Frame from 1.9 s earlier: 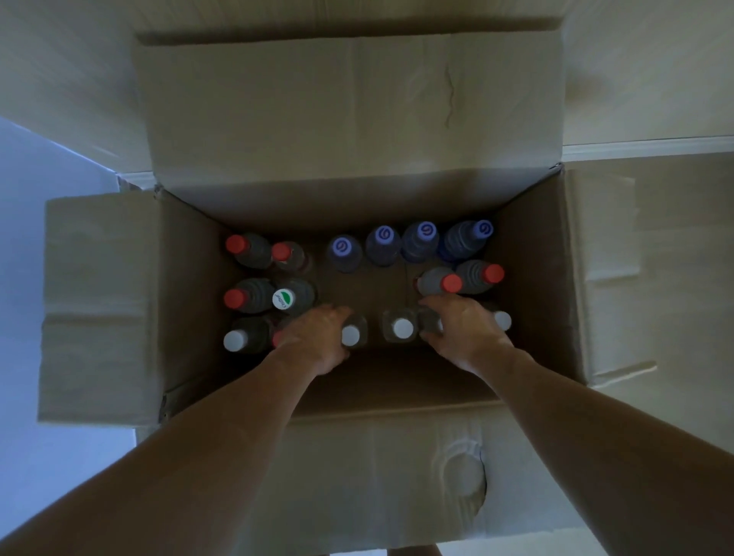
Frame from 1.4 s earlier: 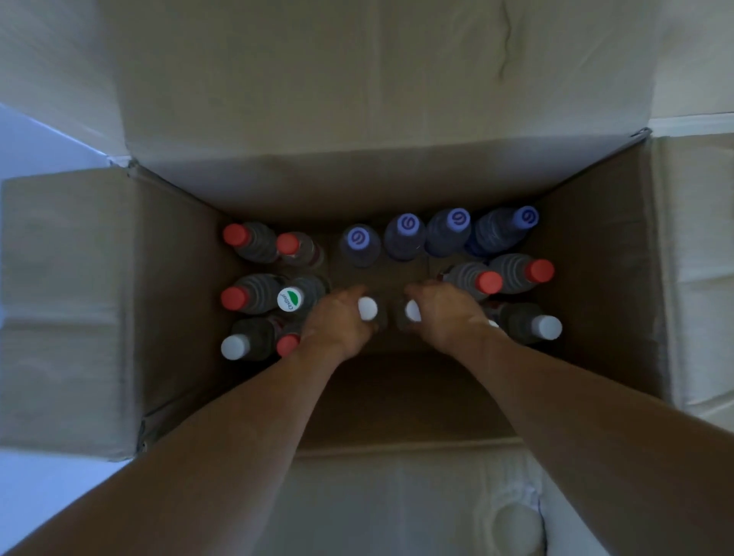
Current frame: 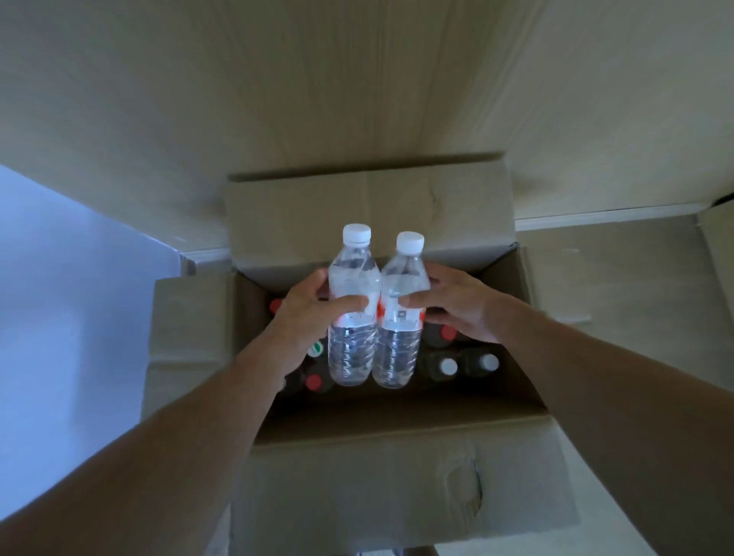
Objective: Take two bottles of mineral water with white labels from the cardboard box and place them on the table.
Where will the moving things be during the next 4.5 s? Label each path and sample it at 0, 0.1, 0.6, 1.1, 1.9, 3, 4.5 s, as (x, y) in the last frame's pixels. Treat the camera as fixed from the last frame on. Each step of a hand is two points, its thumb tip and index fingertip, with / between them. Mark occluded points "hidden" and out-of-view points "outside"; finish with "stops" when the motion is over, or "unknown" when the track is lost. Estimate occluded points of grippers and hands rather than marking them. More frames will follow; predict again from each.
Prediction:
clear water bottle with white cap and white-red label: (353, 310) (349, 306) (330, 268) hidden hidden hidden hidden
clear water bottle with white cap and white-red label: (400, 314) (401, 310) (422, 274) outside hidden hidden hidden
left hand: (366, 303)/(356, 278) (362, 286)/(359, 266) (360, 296)/(338, 220) unknown
right hand: (402, 309)/(393, 280) (399, 293)/(392, 276) (416, 174)/(396, 206) unknown

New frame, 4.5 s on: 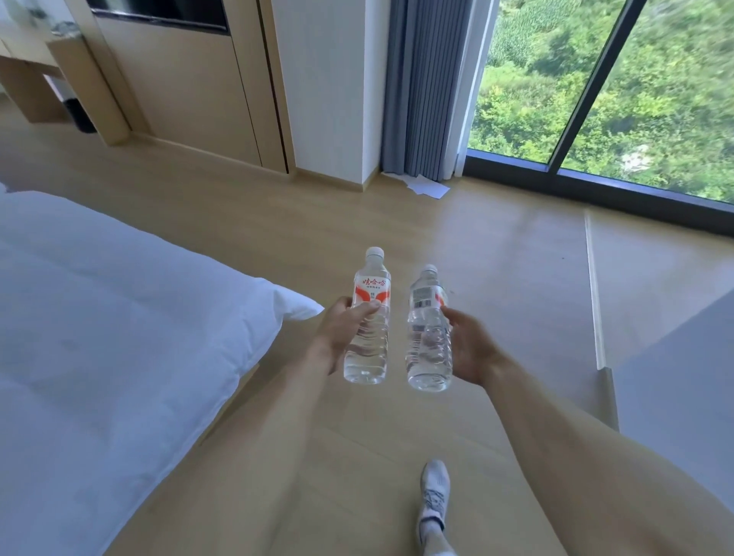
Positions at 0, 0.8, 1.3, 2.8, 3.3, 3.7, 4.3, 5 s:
clear water bottle with white cap and white-red label: (368, 319) (395, 203) (350, 159) (241, 116) (183, 100) (153, 98) (119, 87) (66, 74)
clear water bottle with white cap and white-red label: (429, 331) (426, 205) (376, 159) (258, 113) (202, 96) (172, 95) (137, 85) (84, 72)
left hand: (378, 305)/(375, 308) (403, 192)/(400, 200) (357, 154)/(348, 157) (247, 111)/(239, 117) (187, 95)/(180, 101) (157, 93)/(150, 99) (121, 82)/(116, 88) (68, 70)/(66, 76)
right hand: (431, 312)/(414, 317) (422, 195)/(414, 203) (373, 156)/(370, 159) (256, 111)/(254, 115) (198, 92)/(198, 99) (169, 92)/(168, 97) (133, 80)/(134, 89) (79, 68)/(82, 74)

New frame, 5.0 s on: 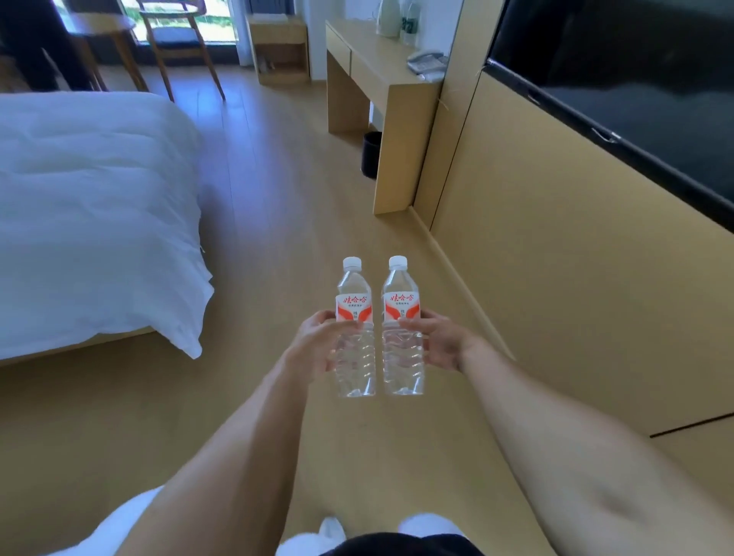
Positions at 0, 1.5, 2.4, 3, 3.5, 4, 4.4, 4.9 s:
clear water bottle with white cap and white-red label: (354, 330) (299, 142) (294, 84) (316, 60) (346, 31) (378, 26) (395, 28) (404, 33)
clear water bottle with white cap and white-red label: (401, 329) (323, 140) (314, 81) (331, 59) (357, 34) (390, 28) (404, 27) (408, 30)
left hand: (365, 332)/(354, 322) (300, 133)/(298, 135) (295, 75)/(293, 77) (317, 50)/(316, 54) (343, 22)/(347, 26) (375, 22)/(381, 21) (388, 27)/(396, 23) (395, 32)/(405, 27)
right hand: (395, 327)/(393, 318) (317, 131)/(320, 139) (309, 73)/(312, 81) (327, 52)/(331, 58) (352, 32)/(360, 36) (384, 30)/(395, 30) (397, 31)/(409, 27) (402, 34)/(415, 30)

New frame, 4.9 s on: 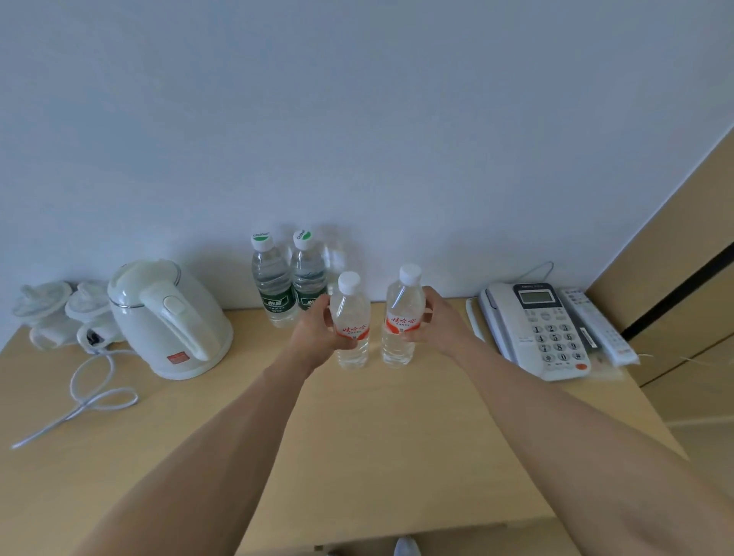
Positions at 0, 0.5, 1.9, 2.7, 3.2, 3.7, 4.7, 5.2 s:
clear water bottle with white cap and white-red label: (351, 322) (353, 326) (349, 279) (345, 279) (346, 278) (349, 291) stops
clear water bottle with white cap and white-red label: (403, 318) (404, 322) (389, 287) (378, 276) (379, 277) (381, 284) stops
left hand: (354, 350)/(343, 310) (361, 300)/(359, 265) (322, 238)/(327, 218) (343, 249)/(342, 222) (345, 250)/(346, 219) (325, 237)/(328, 208) (416, 254)/(411, 222) (692, 425)/(680, 378)
right hand: (401, 339)/(408, 301) (402, 322)/(404, 281) (391, 275)/(396, 251) (377, 266)/(391, 249) (379, 266)/(394, 251) (390, 270)/(397, 243) (447, 303)/(462, 263) (714, 475)/outside

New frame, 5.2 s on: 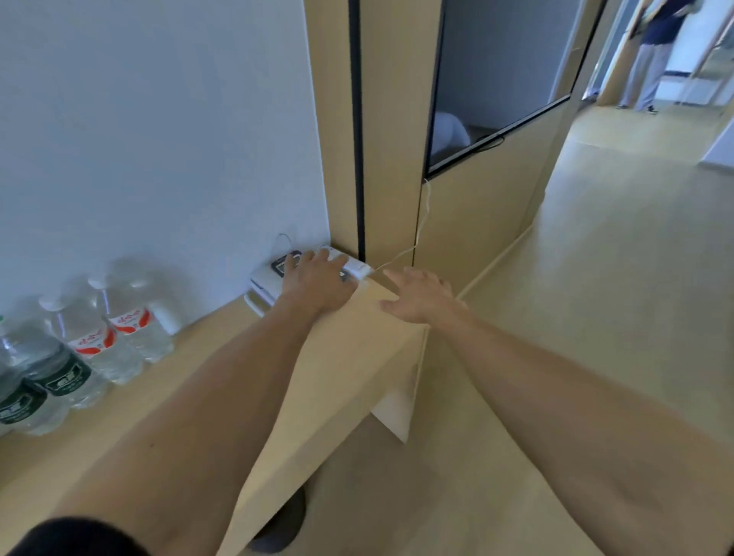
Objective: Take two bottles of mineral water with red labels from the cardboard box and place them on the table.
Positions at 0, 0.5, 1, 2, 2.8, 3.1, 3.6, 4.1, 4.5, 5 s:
left hand: (352, 281)/(344, 261) (604, 347)/(589, 317) (691, 364)/(685, 341) (708, 243)/(701, 235) (720, 185)/(713, 182) (713, 164)/(709, 162) (710, 150)/(705, 148) (714, 129)/(708, 128) (717, 121)/(713, 120) (728, 112)/(727, 112)
right hand: (378, 301)/(386, 268) (625, 372)/(644, 343) outside outside outside outside (731, 154)/outside (733, 134)/outside (733, 126)/outside outside

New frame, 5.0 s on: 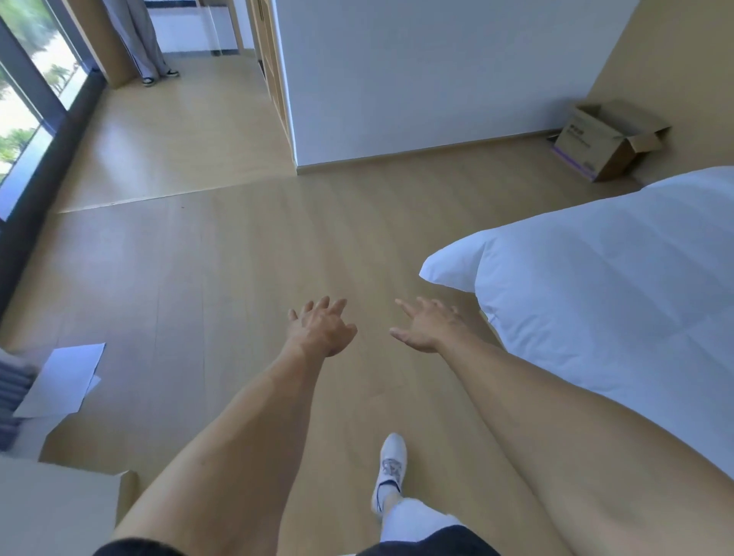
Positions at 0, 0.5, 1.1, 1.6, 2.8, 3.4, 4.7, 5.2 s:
left hand: (352, 322)/(342, 298) (347, 212)/(339, 199) (376, 153)/(374, 147) (378, 113)/(380, 111) (477, 78)/(482, 76) (515, 63)/(522, 63) (607, 54)/(610, 56) (616, 60)/(621, 63)
right hand: (393, 328)/(400, 297) (373, 215)/(380, 200) (397, 163)/(405, 154) (402, 122)/(412, 117) (487, 87)/(499, 87) (524, 72)/(537, 74) (615, 57)/(622, 64) (630, 64)/(636, 68)

